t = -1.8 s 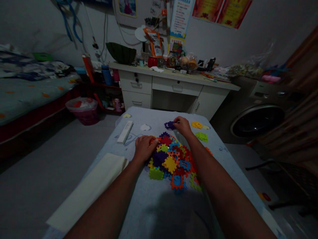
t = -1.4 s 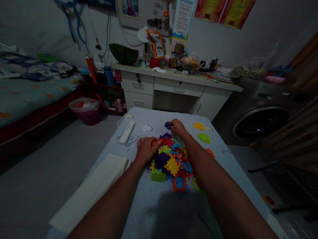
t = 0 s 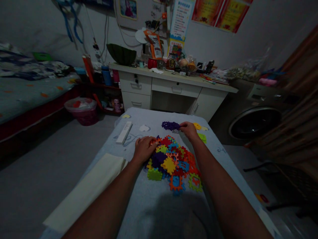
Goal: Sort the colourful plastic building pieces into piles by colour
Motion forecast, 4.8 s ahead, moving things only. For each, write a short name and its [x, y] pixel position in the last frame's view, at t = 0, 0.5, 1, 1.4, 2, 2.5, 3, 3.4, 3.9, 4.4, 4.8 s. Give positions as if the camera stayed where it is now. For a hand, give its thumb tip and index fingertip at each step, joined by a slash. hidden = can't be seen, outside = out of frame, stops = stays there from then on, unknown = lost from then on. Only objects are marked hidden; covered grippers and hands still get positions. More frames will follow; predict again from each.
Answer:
solid red building piece: hidden hidden [166, 141] [165, 141] [171, 137] [170, 141] [167, 142] [181, 141] [171, 133] [170, 132] [168, 137]
blue square building piece: hidden hidden hidden hidden hidden hidden [175, 140] [192, 140] [194, 149] [192, 149] [190, 149]
right hand: [180, 129]/[179, 127] [177, 124]/[174, 122] [177, 139]/[174, 139] [168, 142]/[166, 140] [175, 136]/[174, 133] [176, 143]/[171, 138] [177, 144]/[169, 137] [196, 138]/[191, 136] [199, 146]/[196, 143] [172, 137]/[168, 135] [173, 139]/[169, 140]

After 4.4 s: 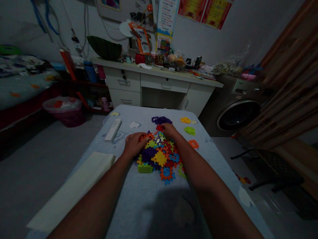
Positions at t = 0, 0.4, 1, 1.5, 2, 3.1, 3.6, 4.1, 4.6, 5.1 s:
orange building piece: hidden hidden hidden hidden [174, 147] [195, 143] [192, 144] hidden hidden hidden
orange square frame piece: hidden hidden hidden hidden [185, 166] [185, 166] [185, 166] [184, 162] [192, 152] [197, 145]
solid yellow square piece: [160, 158] [160, 158] [160, 158] [160, 158] [160, 158] [160, 158] [160, 158] [163, 164] [159, 153] [158, 154]
solid purple square piece: [150, 155] [150, 155] [150, 155] [150, 155] [150, 155] [150, 155] [148, 168] [153, 163] [149, 156] [149, 154]
left hand: [147, 138]/[147, 136] [145, 136]/[146, 136] [146, 136]/[147, 137] [144, 136]/[145, 134] [150, 140]/[147, 133] [146, 137]/[142, 133] [151, 183]/[149, 147] [156, 183]/[157, 151] [155, 164]/[151, 146] [153, 160]/[151, 144]
right hand: [163, 132]/[159, 130] [163, 133]/[160, 135] [179, 136]/[175, 135] [162, 141]/[161, 136] [172, 147]/[172, 141] [199, 141]/[198, 139] [193, 143]/[192, 142] [189, 168]/[186, 160] unknown

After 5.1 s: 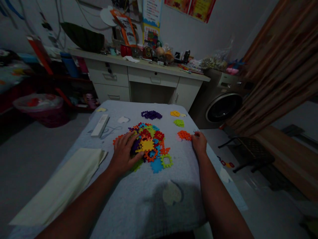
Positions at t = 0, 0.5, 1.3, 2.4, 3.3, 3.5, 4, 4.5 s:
red lattice square piece: [159, 135] [159, 135] [162, 136] [189, 148] stops
orange lattice building piece: hidden hidden hidden [162, 146] [164, 149] [165, 147] [181, 135] [188, 135]
solid purple square piece: [136, 144] [136, 143] [133, 139] stops
left hand: [142, 151]/[140, 136] [137, 146]/[137, 140] [131, 143]/[132, 136] stops
right hand: [193, 136]/[194, 133] [176, 137]/[175, 135] [164, 140]/[163, 135] [187, 153]/[185, 147] [161, 154]/[162, 144] [166, 151]/[163, 143] [186, 134]/[183, 135] [195, 133]/[194, 134]

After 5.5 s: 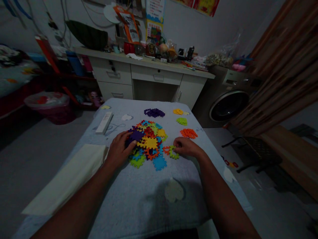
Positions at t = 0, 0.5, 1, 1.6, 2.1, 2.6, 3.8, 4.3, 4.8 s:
green square frame piece: [174, 153] [184, 120] hidden hidden hidden hidden hidden hidden hidden
solid yellow square piece: [151, 143] [151, 143] [151, 143] [149, 145] [151, 141] [167, 126] hidden hidden hidden
left hand: [135, 141]/[133, 134] [135, 139]/[132, 133] [133, 138]/[131, 132] [141, 146]/[139, 134] [140, 143]/[137, 132] [137, 141]/[135, 132] [136, 139]/[133, 132] [136, 139]/[134, 133] [138, 134]/[135, 129]
right hand: [175, 150]/[176, 148] [189, 118]/[191, 120] unknown

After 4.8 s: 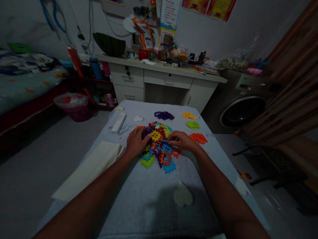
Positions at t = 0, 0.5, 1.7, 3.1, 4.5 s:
blue lattice square piece: [166, 141] [168, 140] [208, 172] [206, 169] [206, 169]
right hand: [169, 144]/[169, 142] [172, 137]/[171, 139] [206, 162]/[208, 161] [193, 161]/[194, 153] [172, 144]/[172, 136]

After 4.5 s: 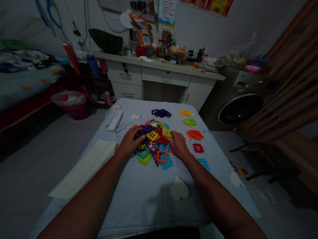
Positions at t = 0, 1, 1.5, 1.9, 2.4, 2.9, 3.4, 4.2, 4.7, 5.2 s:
yellow building piece: [168, 134] [168, 134] [168, 134] [168, 134] [168, 134] [159, 135] [157, 135] [173, 133] [182, 111] hidden
left hand: [144, 136]/[144, 130] [142, 137]/[142, 131] [140, 137]/[140, 131] stops
right hand: [170, 140]/[169, 133] [169, 141]/[168, 133] [166, 140]/[165, 133] [164, 140]/[163, 133] [166, 142]/[164, 134] [166, 141]/[164, 134] [167, 141]/[165, 134] [176, 130]/[173, 130] [187, 113]/[187, 113] unknown

